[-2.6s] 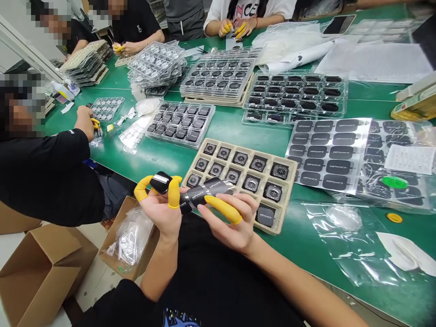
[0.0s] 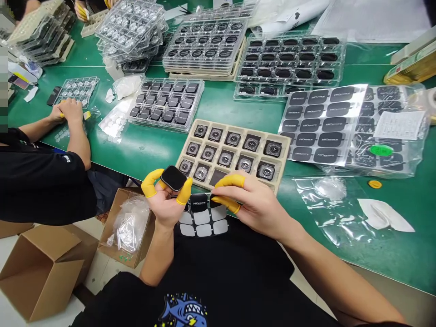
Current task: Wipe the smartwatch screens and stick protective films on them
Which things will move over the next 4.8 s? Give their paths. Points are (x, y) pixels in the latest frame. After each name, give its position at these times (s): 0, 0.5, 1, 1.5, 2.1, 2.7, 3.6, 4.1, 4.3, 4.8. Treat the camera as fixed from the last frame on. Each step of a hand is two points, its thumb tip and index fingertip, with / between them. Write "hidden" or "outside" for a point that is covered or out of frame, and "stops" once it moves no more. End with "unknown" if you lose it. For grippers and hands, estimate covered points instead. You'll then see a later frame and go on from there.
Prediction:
black smartwatch body: (174, 179) (177, 179) (179, 180) (183, 180) (178, 174) (190, 177) (211, 192) stops
clear film backing sheet: (203, 215) (204, 213) (203, 213) (201, 215) (201, 219) (209, 228) (218, 243) stops
black protective film: (217, 199) (218, 198) (218, 197) (217, 203) (215, 213) (234, 241) (211, 192) stops
black protective film: (199, 203) (201, 202) (201, 202) (202, 204) (196, 203) (199, 211) (209, 225) stops
left hand: (198, 183)/(162, 175) (202, 184)/(167, 175) (203, 185)/(170, 175) (206, 186)/(176, 176) (198, 179)/(171, 170) (206, 194)/(182, 170) (223, 215)/(205, 178) (226, 219)/(204, 179) (225, 216)/(205, 179) (222, 219)/(204, 180)
right hand: (219, 194)/(210, 195) (222, 191)/(217, 196) (220, 194)/(219, 192) (222, 195)/(220, 198) (224, 206)/(221, 214) (243, 236)/(251, 242) (208, 187)/(219, 190) (207, 190)/(217, 190) (207, 189)/(215, 190) (212, 191)/(212, 187)

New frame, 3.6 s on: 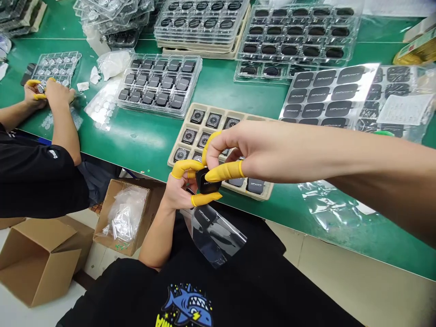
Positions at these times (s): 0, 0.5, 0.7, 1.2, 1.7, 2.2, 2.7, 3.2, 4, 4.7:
right hand: (205, 177)/(217, 180) (203, 180)/(214, 180) (204, 179)/(213, 179) (208, 180)/(209, 177) (208, 178)/(209, 177) (210, 177)/(210, 178) (206, 179)/(210, 179) (208, 179)/(209, 179) (206, 173)/(204, 169) (188, 187)/(210, 176)

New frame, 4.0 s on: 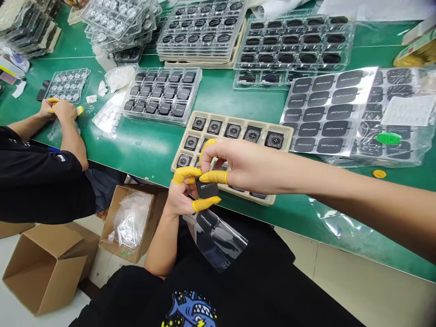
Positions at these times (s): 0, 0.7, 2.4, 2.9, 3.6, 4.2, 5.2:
black smartwatch body: (206, 187) (208, 185) (224, 159) (220, 170) stops
black smartwatch body: hidden hidden (200, 164) (200, 164) (199, 164) (190, 170) (199, 196)
clear film backing sheet: (217, 239) (216, 246) hidden (169, 215) (188, 219) (195, 219) (205, 243)
black protective film: (206, 187) (208, 183) (224, 159) (220, 170) stops
black protective film: (208, 221) (207, 225) hidden (154, 206) (183, 207) (189, 207) (197, 226)
right hand: (208, 178)/(207, 175) (191, 193)/(212, 181) (218, 161)/(223, 162) (223, 162)/(226, 155) (202, 167)/(198, 164) (188, 175)/(190, 167) (205, 189)/(200, 186)

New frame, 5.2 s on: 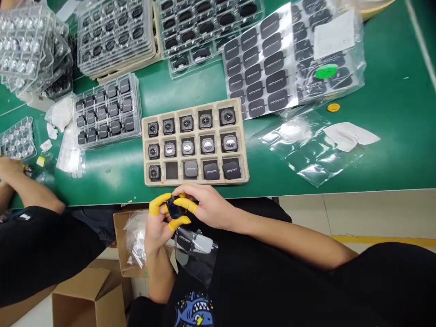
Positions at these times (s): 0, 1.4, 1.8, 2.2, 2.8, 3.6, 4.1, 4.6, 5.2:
black smartwatch body: (176, 208) (152, 193) (161, 189) (175, 188) (184, 191) (167, 194) (175, 194) (179, 196) (177, 200)
clear film backing sheet: (196, 254) (189, 227) (194, 228) (201, 241) (202, 249) (188, 252) (191, 252) (193, 257) (191, 263)
black protective film: (185, 240) (174, 218) (182, 217) (186, 222) (191, 230) (176, 233) (181, 234) (181, 238) (179, 244)
white cleaning wipe: (345, 136) (345, 136) (338, 129) (347, 119) (188, 202) (206, 177) (188, 200) (178, 185) (199, 171)
left hand: (187, 221)/(171, 196) (171, 195)/(143, 182) (178, 194)/(154, 177) (185, 207)/(173, 174) (199, 213)/(190, 182) (178, 213)/(169, 180) (185, 219)/(176, 180) (181, 217)/(179, 178) (182, 225)/(180, 184)
right hand: (179, 200)/(173, 199) (310, 130)/(306, 132) (343, 119)/(350, 118) (304, 135)/(314, 130) (184, 196)/(177, 202) (197, 182)/(194, 186) (185, 196)/(182, 204) (177, 187)/(168, 191) (198, 173)/(187, 178)

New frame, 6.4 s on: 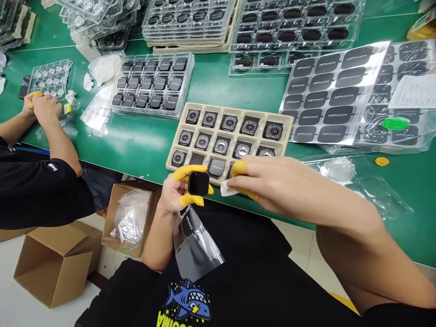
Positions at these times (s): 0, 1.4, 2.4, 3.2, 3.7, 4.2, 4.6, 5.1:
black smartwatch body: (199, 183) (204, 188) (195, 187) (196, 185) (196, 182) (199, 166) (205, 169) (204, 170)
clear film backing sheet: (197, 243) (203, 247) (201, 252) (203, 251) (208, 245) (220, 198) (217, 207) (217, 202)
black protective film: (189, 223) (195, 227) (191, 229) (192, 228) (196, 224) (218, 196) stops
white cleaning wipe: (228, 188) (216, 195) (206, 204) (227, 194) (275, 194) (343, 193) (424, 192) (424, 192)
left hand: (201, 206)/(205, 171) (207, 214)/(209, 172) (198, 210)/(199, 171) (201, 209)/(200, 170) (205, 203)/(198, 165) (214, 177)/(187, 153) (218, 185)/(193, 163) (219, 183)/(193, 161)
right hand: (242, 180)/(228, 190) (227, 193)/(213, 194) (216, 206)/(203, 205) (235, 195)/(223, 199) unknown

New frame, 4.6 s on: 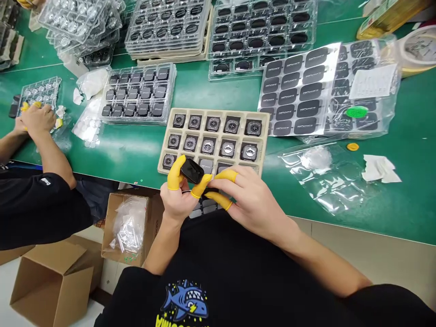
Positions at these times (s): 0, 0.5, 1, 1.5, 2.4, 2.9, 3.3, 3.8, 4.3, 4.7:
black smartwatch body: (192, 170) (191, 171) (193, 173) (194, 173) (186, 179) (201, 186) stops
clear film backing sheet: (206, 204) (206, 200) (205, 202) (207, 206) (209, 214) (208, 237) stops
black protective film: (207, 194) (205, 195) (206, 197) (207, 199) (220, 219) (208, 199) (201, 187) stops
left hand: (206, 183)/(181, 166) (206, 182)/(181, 164) (205, 180)/(180, 162) (207, 181)/(186, 168) (199, 194)/(185, 164) (205, 210)/(203, 172) (207, 208)/(203, 170) (210, 210)/(201, 171) (206, 207)/(202, 172) (208, 211)/(202, 171)
right hand: (211, 190)/(206, 186) (220, 187)/(206, 190) (210, 188)/(207, 192) (219, 188)/(212, 195) (223, 213)/(235, 217) unknown

